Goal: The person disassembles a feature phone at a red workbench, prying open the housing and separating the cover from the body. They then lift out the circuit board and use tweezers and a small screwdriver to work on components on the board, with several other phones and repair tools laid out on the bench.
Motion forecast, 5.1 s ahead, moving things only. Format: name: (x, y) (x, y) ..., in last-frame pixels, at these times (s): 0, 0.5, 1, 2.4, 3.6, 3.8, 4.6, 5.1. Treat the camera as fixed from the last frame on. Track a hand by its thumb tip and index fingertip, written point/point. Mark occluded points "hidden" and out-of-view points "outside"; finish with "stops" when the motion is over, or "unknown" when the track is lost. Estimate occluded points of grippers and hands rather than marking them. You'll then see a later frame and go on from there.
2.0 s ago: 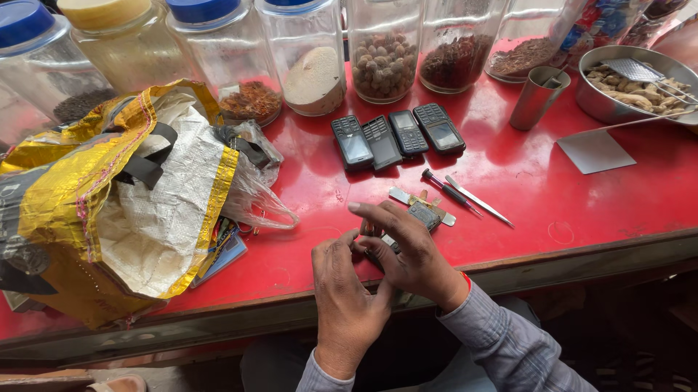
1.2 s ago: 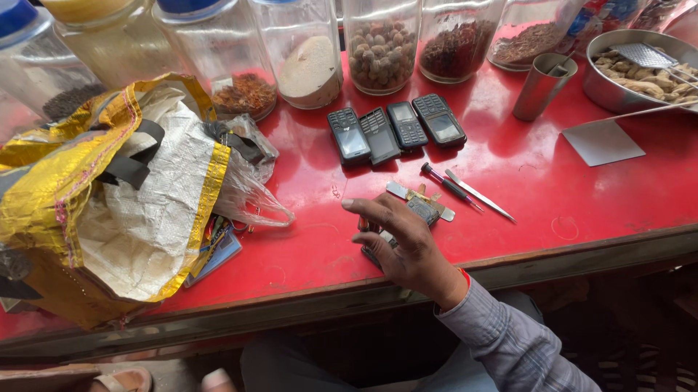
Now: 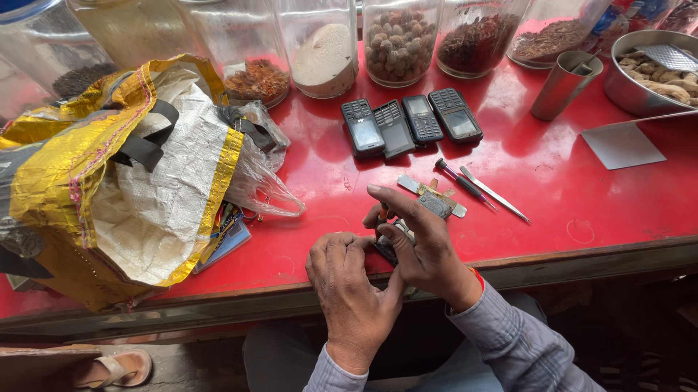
opened black feature phone: (408, 229) (409, 216) (404, 232) (404, 240) (386, 220) (377, 219) (391, 224) (392, 226)
small orange screwdriver with black cap: (382, 215) (378, 220) (374, 225) hidden (415, 210) (407, 212) (395, 189) (393, 188)
left hand: (401, 268)/(369, 242) (398, 266)/(367, 239) (397, 272)/(366, 247) (398, 270)/(367, 240) (365, 221)/(370, 189) (360, 219)/(363, 187) (384, 213)/(381, 179) (378, 211)/(378, 174)
right hand: (376, 229)/(370, 191) (366, 236)/(360, 194) (369, 244)/(364, 203) (430, 251)/(403, 209) (385, 243)/(407, 216) (380, 241)/(395, 225) (388, 196)/(389, 193) (386, 190)/(384, 191)

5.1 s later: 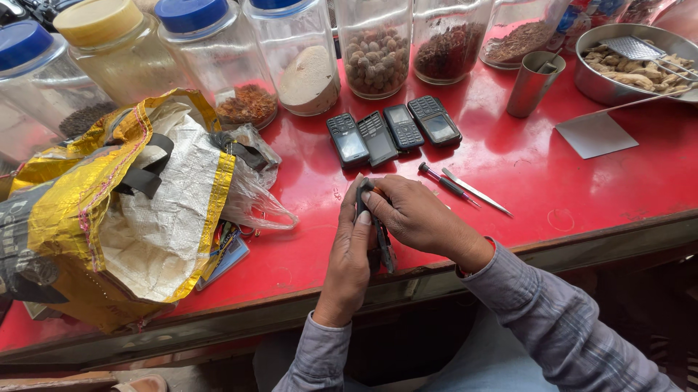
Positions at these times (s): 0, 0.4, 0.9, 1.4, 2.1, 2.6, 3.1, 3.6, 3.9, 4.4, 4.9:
opened black feature phone: (377, 229) (379, 234) (381, 238) (381, 242) (376, 243) (378, 249) (378, 251) (379, 256) (376, 257) (376, 258) (367, 251)
small orange screwdriver with black cap: (376, 192) (374, 191) (373, 189) (379, 193) (404, 174) (472, 162) (404, 181) (390, 196) (398, 196) (395, 203) (378, 208)
left hand: (362, 216)/(361, 180) (368, 220)/(368, 188) (369, 224)/(366, 197) (376, 224)/(371, 195) (364, 223)/(356, 193) (367, 227)/(359, 196) (369, 229)/(363, 197) (371, 234)/(371, 201) (367, 235)/(367, 203) (366, 236)/(365, 205) (348, 231)/(342, 200)
right hand: (368, 195)/(369, 196) (369, 198)/(369, 202) (371, 198)/(376, 203) (374, 204)/(379, 206) (401, 184)/(397, 185) (465, 173)/(479, 153) (398, 212)/(392, 188) (385, 224)/(379, 201) (407, 218)/(385, 189) (408, 229)/(378, 200) (374, 298)/(365, 210)

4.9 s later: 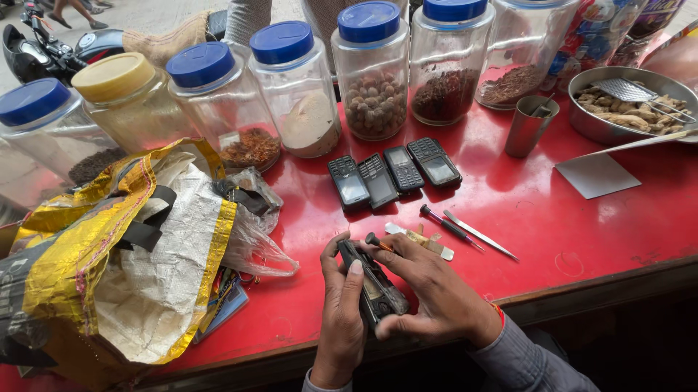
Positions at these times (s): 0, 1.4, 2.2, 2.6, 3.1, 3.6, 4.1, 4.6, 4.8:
opened black feature phone: (372, 285) (381, 280) (375, 266) (358, 260) (368, 269) (360, 267) (357, 265) (377, 257) (379, 258)
small orange screwdriver with black cap: (381, 244) (385, 231) (356, 226) (354, 229) (347, 230) (344, 233) (346, 231) (402, 221) (407, 225)
left hand: (353, 265)/(346, 236) (379, 279)/(358, 234) (386, 266)/(359, 230) (377, 263)/(351, 229) (382, 266)/(348, 230) stops
right hand: (379, 333)/(368, 245) (389, 291)/(373, 245) (369, 274)/(352, 239) (361, 276)/(357, 241) (357, 280)/(346, 239) (357, 272)/(355, 244) (359, 269)/(352, 246) (399, 273)/(391, 229) (401, 273)/(394, 234)

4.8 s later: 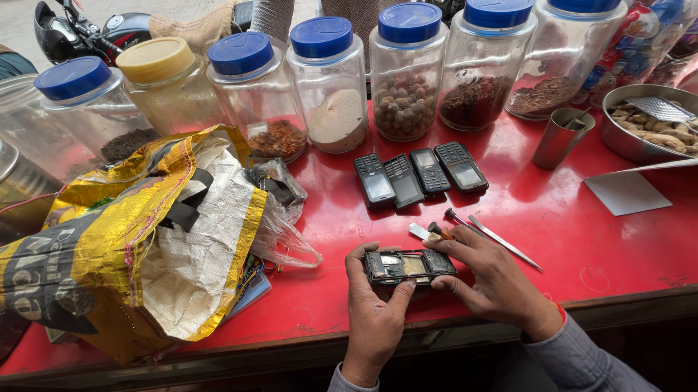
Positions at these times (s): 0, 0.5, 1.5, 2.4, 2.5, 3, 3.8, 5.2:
opened black feature phone: (409, 266) (414, 270) (415, 269) (420, 272) (418, 272) (422, 269) (426, 278) (422, 275)
left hand: (410, 280)/(380, 245) (412, 285)/(382, 242) (409, 282)/(385, 245) (414, 284)/(391, 249) (414, 285)/(390, 249) (418, 286)/(395, 252) (417, 302)/(404, 268) (412, 301)/(400, 266)
right hand: (433, 285)/(427, 242) (433, 289)/(435, 253) (430, 295)/(431, 246) (436, 287)/(434, 256) (435, 286)/(434, 253) (438, 280)/(436, 242) (435, 290)/(433, 247) (432, 300)/(441, 247)

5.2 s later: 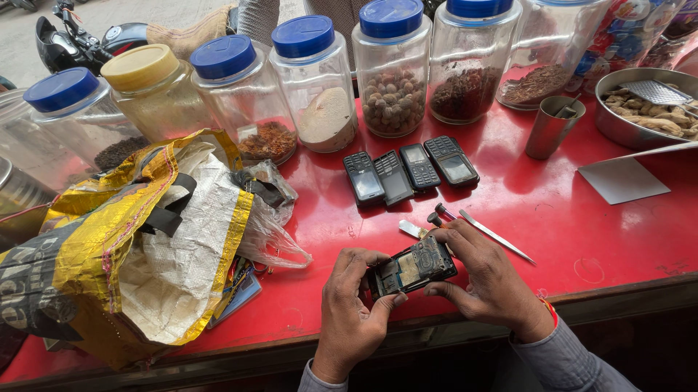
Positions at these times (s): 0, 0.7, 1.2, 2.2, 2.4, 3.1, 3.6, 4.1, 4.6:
left hand: (401, 296)/(387, 261) (400, 298)/(385, 260) (407, 296)/(380, 254) (397, 288)/(389, 252) (397, 289)/(389, 252) (326, 275)/(185, 280) (403, 293)/(361, 233) (392, 297)/(382, 244) (393, 302)/(389, 258)

